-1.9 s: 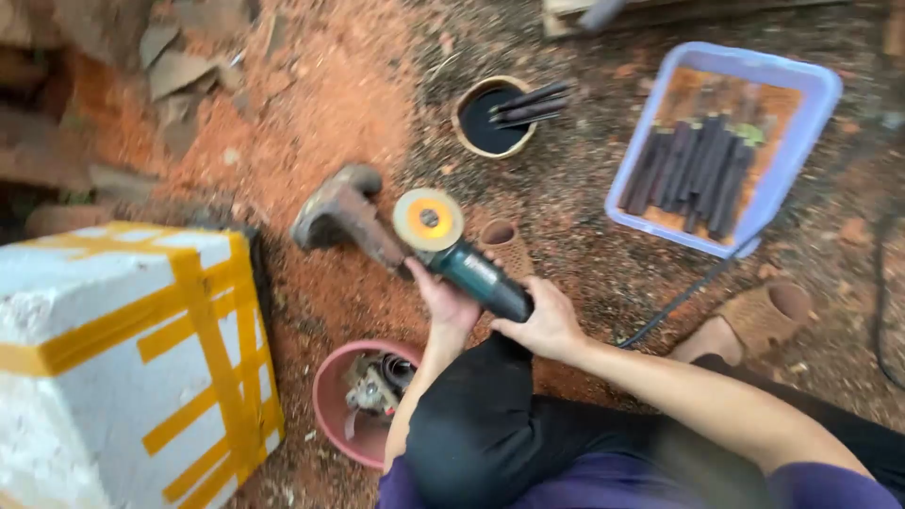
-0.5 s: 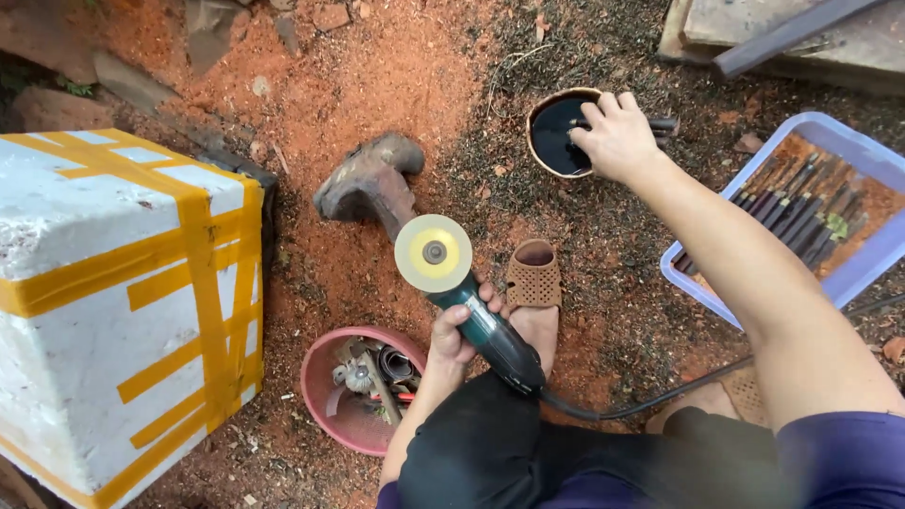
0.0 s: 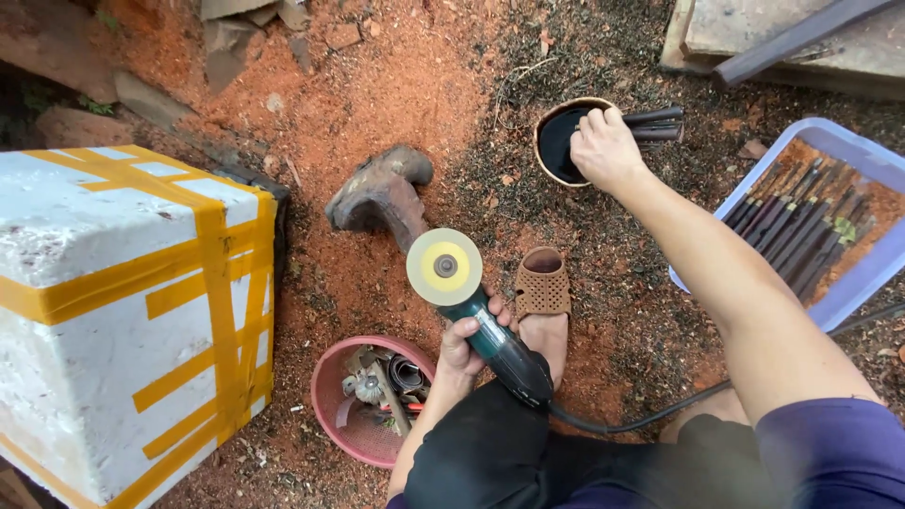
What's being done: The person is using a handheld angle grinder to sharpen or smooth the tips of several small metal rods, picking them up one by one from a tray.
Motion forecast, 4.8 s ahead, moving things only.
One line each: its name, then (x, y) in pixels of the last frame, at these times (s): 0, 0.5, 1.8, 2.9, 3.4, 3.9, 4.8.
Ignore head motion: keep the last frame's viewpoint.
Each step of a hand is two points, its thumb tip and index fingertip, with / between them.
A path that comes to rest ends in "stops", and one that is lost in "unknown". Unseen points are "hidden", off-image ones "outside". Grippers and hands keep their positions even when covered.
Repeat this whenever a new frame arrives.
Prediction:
teal angle grinder with yellow disc: (471, 312) (469, 321) (586, 369) (609, 390) stops
thin dark metal gouge rod: hidden (569, 137) (742, 368) (710, 366) stops
left hand: (474, 327)/(488, 289) (474, 335)/(488, 295) (590, 409)/(612, 352) (616, 435)/(635, 371) (616, 437)/(637, 366) stops
right hand: (579, 140)/(589, 139) (580, 142)/(586, 139) (757, 409)/(750, 382) (757, 419)/(734, 385) (755, 417)/(734, 386) (759, 421)/(736, 390) (762, 413)/(735, 385)

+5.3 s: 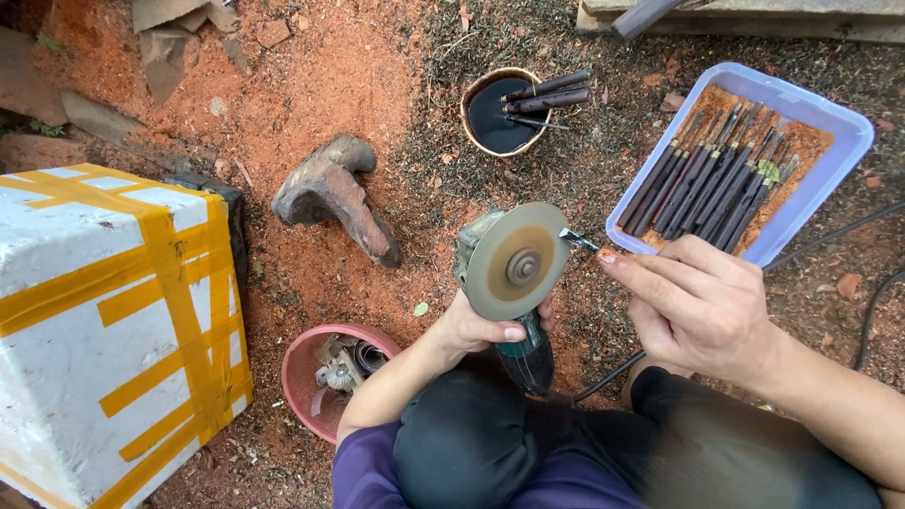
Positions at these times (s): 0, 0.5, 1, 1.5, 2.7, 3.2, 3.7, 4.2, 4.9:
teal angle grinder with yellow disc: (515, 297) (516, 298) (515, 298) (516, 298) (470, 273) (447, 278) (429, 275) (482, 274) (505, 297)
thin dark metal gouge rod: (593, 247) (591, 249) (588, 251) (590, 251) (649, 256) (544, 147) (523, 120) (630, 208) (616, 260)
left hand: (520, 336)/(540, 273) (520, 336)/(542, 274) (520, 335)/(540, 273) (521, 336)/(540, 271) (474, 301)/(494, 251) (451, 304)/(470, 255) (432, 301)/(451, 254) (488, 311)/(510, 265) (511, 336)/(524, 302)
right hand: (645, 283)/(611, 256) (644, 284)/(610, 260) (642, 287)/(608, 260) (646, 285)/(610, 260) (676, 276)/(660, 249) (572, 151)/(554, 147) (542, 130)/(520, 112) (648, 234)/(643, 195) (641, 274)/(614, 271)

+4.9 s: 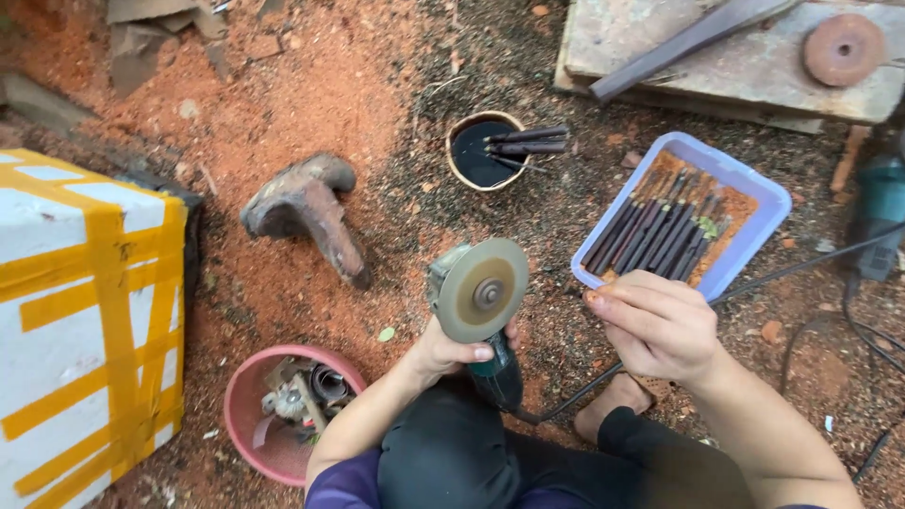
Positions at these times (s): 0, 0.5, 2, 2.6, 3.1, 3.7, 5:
thin dark metal gouge rod: (588, 294) (553, 289) (547, 287) (543, 284) (543, 285) (542, 286) (538, 278)
left hand: (488, 360)/(500, 328) (491, 361)/(506, 302) (492, 363)/(508, 305) (488, 369)/(500, 337) (488, 368)/(498, 336) stops
right hand: (608, 308)/(588, 303) (585, 312)/(567, 298) (582, 314)/(561, 295) (579, 310)/(554, 295) (579, 311)/(555, 297) (578, 311)/(554, 299) (570, 306)/(545, 294)

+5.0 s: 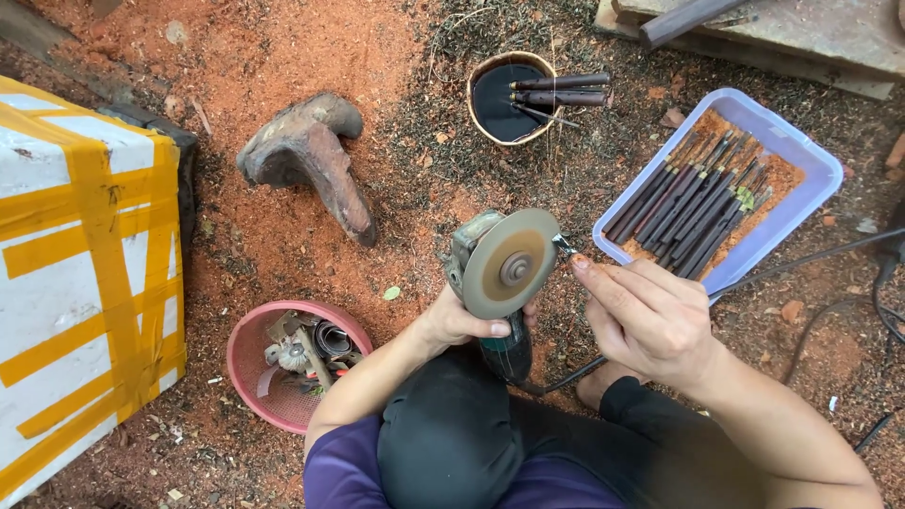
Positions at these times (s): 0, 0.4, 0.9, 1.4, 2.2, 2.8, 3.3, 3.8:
teal angle grinder with yellow disc: (503, 294) (505, 294) (504, 293) (417, 282) (430, 271) (420, 270) (428, 268) (430, 265)
thin dark metal gouge rod: (570, 250) (570, 250) (566, 252) (533, 115) (536, 166) (537, 131) (538, 113) (571, 138)
left hand: (507, 336)/(518, 301) (506, 338)/(519, 304) (507, 337)/(518, 304) (425, 313)/(445, 258) (435, 301)/(455, 249) (427, 301)/(448, 249) (431, 299)/(451, 249) (434, 296)/(455, 248)
right hand: (602, 284)/(577, 269) (601, 286)/(575, 271) (590, 284)/(570, 271) (541, 136)/(538, 135) (541, 191)/(535, 173) (527, 129)/(528, 123) (558, 116)/(563, 112) (601, 192)/(593, 187)

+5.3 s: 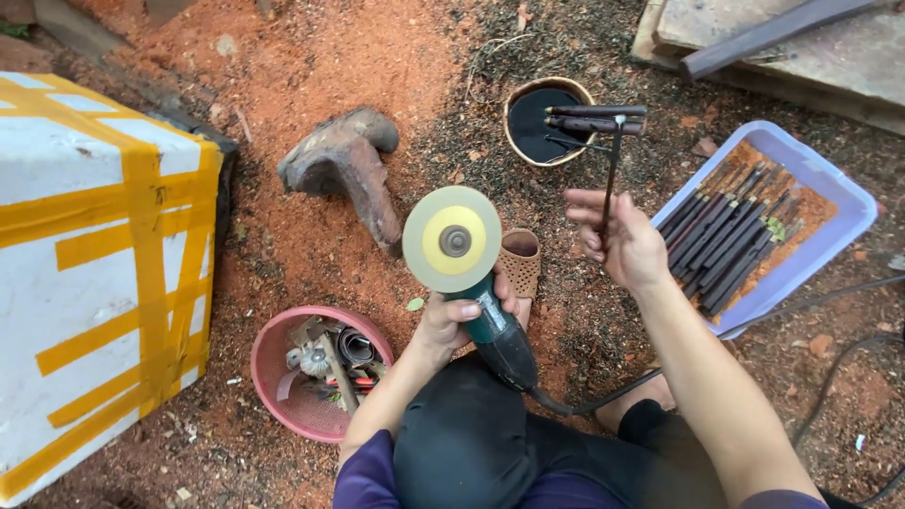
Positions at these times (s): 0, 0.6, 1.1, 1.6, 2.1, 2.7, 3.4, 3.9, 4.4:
teal angle grinder with yellow disc: (472, 287) (492, 291) (495, 292) stops
thin dark metal gouge rod: (612, 178) (590, 252) (572, 260) (565, 259) (561, 259) stops
left hand: (475, 316)/(499, 269) (492, 325)/(516, 278) (498, 327)/(517, 289) (500, 331)/(516, 295) stops
right hand: (624, 195)/(573, 191) (596, 275)/(600, 258) (581, 285)/(586, 272) (573, 286)/(578, 273) (569, 282)/(570, 272) stops

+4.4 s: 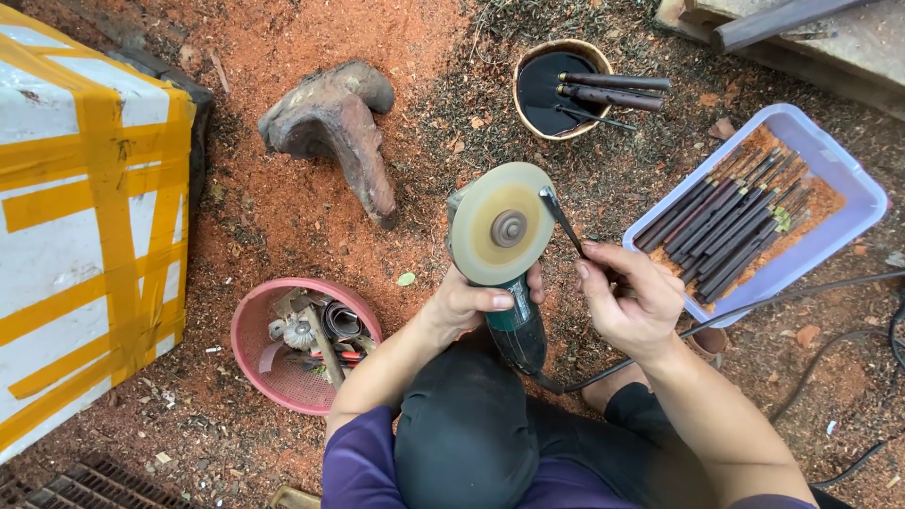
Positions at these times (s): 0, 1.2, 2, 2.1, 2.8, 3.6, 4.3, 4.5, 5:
teal angle grinder with yellow disc: (505, 270) (505, 270) (504, 270) (504, 270) (505, 270) (506, 270) (506, 270) (505, 271) (476, 271)
thin dark metal gouge rod: (571, 236) (573, 234) (571, 235) (571, 235) (572, 236) (576, 235) (578, 234) (586, 233) (579, 159)
left hand: (506, 309)/(526, 272) (504, 308)/(527, 271) (504, 310)/(525, 272) (504, 311)/(525, 272) (504, 311)/(525, 276) (505, 309)/(526, 273) (504, 310)/(525, 273) (503, 311)/(524, 274) (482, 306)/(508, 264)
right hand: (580, 257)/(583, 250) (582, 255)/(587, 249) (580, 253)/(579, 249) (580, 254)/(579, 249) (582, 257)/(582, 249) (590, 256)/(593, 249) (590, 254)/(596, 248) (592, 259)/(597, 250) (599, 192)/(592, 178)

